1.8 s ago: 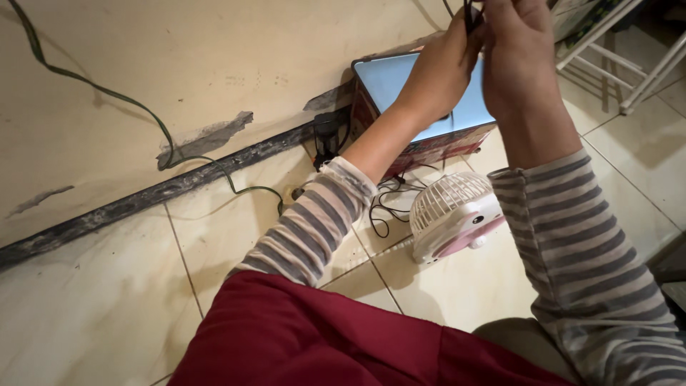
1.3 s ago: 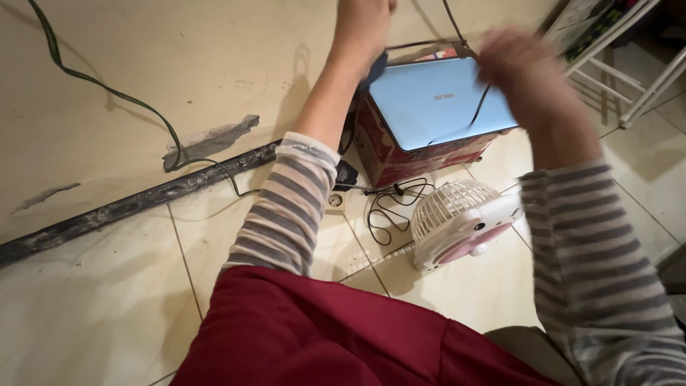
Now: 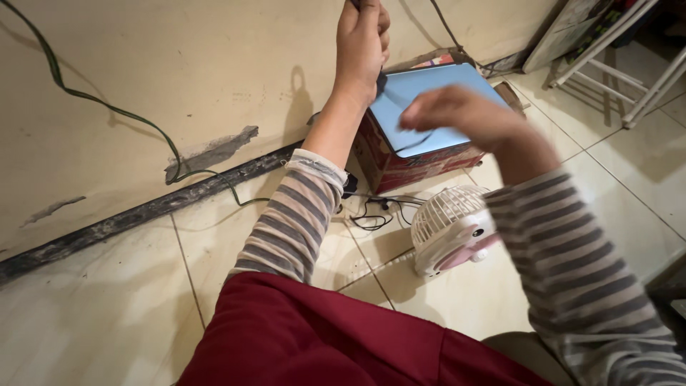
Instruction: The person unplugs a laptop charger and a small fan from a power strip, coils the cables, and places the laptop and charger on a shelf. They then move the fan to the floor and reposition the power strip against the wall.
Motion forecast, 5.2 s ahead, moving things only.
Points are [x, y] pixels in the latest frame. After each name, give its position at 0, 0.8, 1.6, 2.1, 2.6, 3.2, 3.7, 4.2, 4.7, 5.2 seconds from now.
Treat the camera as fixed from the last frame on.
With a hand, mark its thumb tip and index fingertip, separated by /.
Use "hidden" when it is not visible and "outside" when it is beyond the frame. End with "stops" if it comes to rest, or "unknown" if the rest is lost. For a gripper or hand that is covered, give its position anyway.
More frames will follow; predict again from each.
black laptop charger with cable: [382, 81] [409, 80] [448, 91] [410, 75] [438, 79] [423, 83] [434, 81] [411, 85] [410, 64] [441, 70]
left hand: outside/[374, 22] [426, 17]/[432, 35] [482, 61]/[477, 48] [416, 12]/[423, 42] [458, 53]/[465, 69] [441, 33]/[446, 57] [466, 44]/[462, 40] [414, 22]/[424, 47] [431, 40]/[426, 62] [465, 51]/[464, 74]
right hand: [416, 109]/[413, 117] [438, 72]/[448, 65] [491, 23]/[475, 26] [418, 106]/[417, 98] [503, 27]/[504, 32] [452, 62]/[434, 69] [510, 24]/[493, 32] [439, 61]/[439, 62] [505, 41]/[499, 52] [482, 51]/[486, 48]

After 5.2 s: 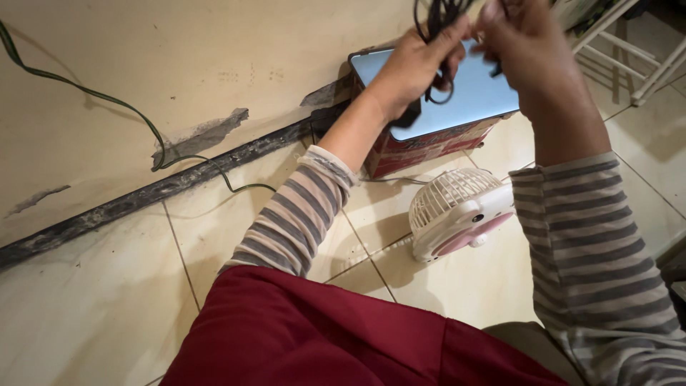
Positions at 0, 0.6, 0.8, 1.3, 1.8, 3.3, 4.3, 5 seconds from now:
black laptop charger with cable: [439, 43] [453, 41] [457, 35] [446, 26] [430, 27] [482, 112] [499, 24] outside
left hand: [465, 21]/[465, 47] [470, 49]/[464, 65] [475, 38]/[480, 44] [459, 29]/[457, 37] [463, 35]/[458, 34] [463, 125]/[457, 123] [500, 43]/[489, 13] [458, 38]/outside
right hand: [484, 21]/[489, 18] [509, 17]/[506, 11] [495, 16]/outside [462, 48]/[468, 37] [462, 50]/[468, 38] [462, 85]/[458, 79] [487, 49]/[479, 38] [469, 11]/[473, 28]

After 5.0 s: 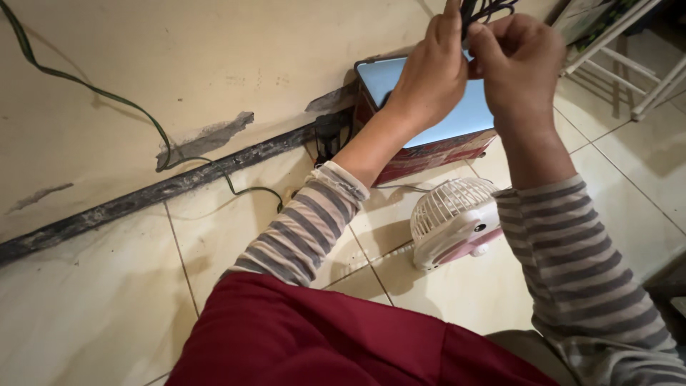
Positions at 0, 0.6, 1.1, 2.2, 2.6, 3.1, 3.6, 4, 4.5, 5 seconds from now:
black laptop charger with cable: [477, 13] [435, 111] [440, 78] [425, 97] [426, 95] [413, 86] outside hidden hidden hidden
light blue laptop: [456, 107] [456, 107] [456, 107] [435, 101] [444, 96] [447, 74] outside hidden hidden hidden
left hand: [462, 50]/outside [488, 29]/[495, 12] [425, 7]/[432, 13] [392, 89]/[357, 68] [406, 120]/[389, 125] [388, 130]/[373, 112] outside unknown
right hand: [473, 26]/[476, 42] [490, 16]/[477, 35] [457, 106]/[446, 90] [505, 91]/[511, 83] [506, 111]/[492, 119] [459, 121]/[451, 120] outside unknown

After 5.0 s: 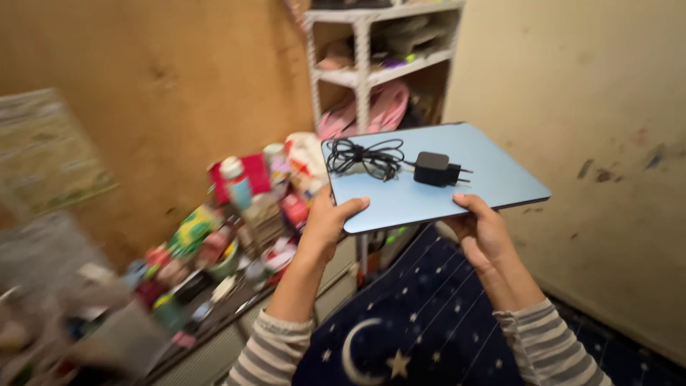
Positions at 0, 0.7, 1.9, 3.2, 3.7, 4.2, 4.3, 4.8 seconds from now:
black laptop charger with cable: [392, 163] [473, 77] [439, 52] [359, 57] [364, 61] stops
light blue laptop: [427, 174] [489, 88] [449, 57] [436, 58] [439, 60] [446, 40] [445, 37] [437, 23]
left hand: [367, 202]/[361, 184] [459, 99]/[449, 91] [464, 73]/[455, 72] [445, 81]/[446, 78] [449, 80]/[446, 76] [447, 59]/[450, 59] [443, 55]/[445, 53] [424, 29]/[407, 34]
right hand: [461, 196]/[454, 187] [512, 98]/[507, 96] [468, 60]/[460, 56] [364, 63]/[366, 58] [400, 59]/[388, 47] [482, 42]/[488, 48] [476, 42]/[471, 48] [447, 26]/[444, 24]

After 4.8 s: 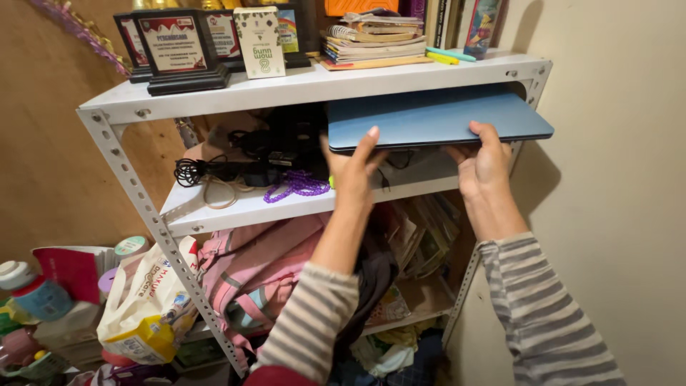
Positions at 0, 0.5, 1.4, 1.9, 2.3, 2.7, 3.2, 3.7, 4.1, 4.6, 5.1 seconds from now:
light blue laptop: [434, 118] [433, 107] [424, 106] [399, 121] [397, 108] [397, 109] [396, 110] [325, 158] hidden hidden hidden
left hand: [378, 133]/[359, 129] [399, 129]/[400, 113] [396, 129]/[398, 110] [362, 134]/[380, 114] [359, 130]/[377, 109] [371, 129]/[375, 111] [378, 137]/[377, 111] [267, 218]/[251, 188] outside unknown
right hand: [476, 125]/[476, 116] [461, 108]/[457, 104] [454, 96]/[454, 105] [426, 110]/[426, 111] [420, 101]/[422, 106] [420, 106]/[425, 112] [423, 116]/[423, 120] [276, 193]/[269, 204] outside unknown

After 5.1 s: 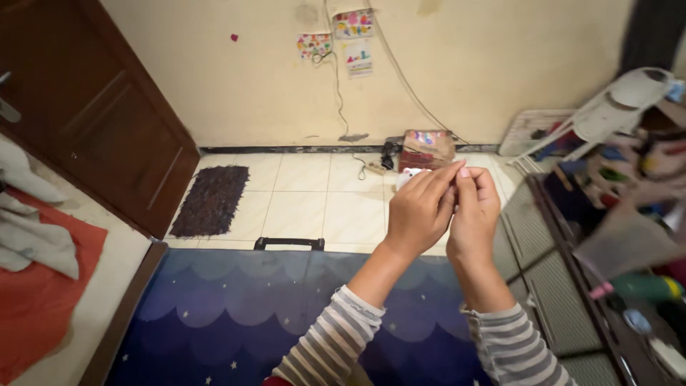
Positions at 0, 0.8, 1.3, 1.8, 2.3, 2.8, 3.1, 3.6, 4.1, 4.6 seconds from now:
small white and pink fan: [412, 175] [412, 175] [412, 175] [419, 176] [418, 182] [413, 188] [416, 192] [415, 195] [414, 195] [415, 186]
left hand: [453, 188]/[461, 160] [410, 73]/[413, 65] [420, 99]/[421, 97] [414, 183]/[418, 176] [410, 189]/[413, 186] [408, 200]/[416, 196] [409, 203]/[416, 200] [407, 208]/[412, 206] [406, 207]/[413, 204] [417, 187]/[419, 186]
right hand: [465, 172]/[457, 178] [423, 77]/[420, 81] [428, 105]/[428, 107] [430, 183]/[434, 176] [421, 194]/[425, 192] [422, 185]/[426, 186] [423, 183]/[429, 187] [422, 187]/[425, 187] [423, 187]/[422, 185] [424, 182]/[425, 181]

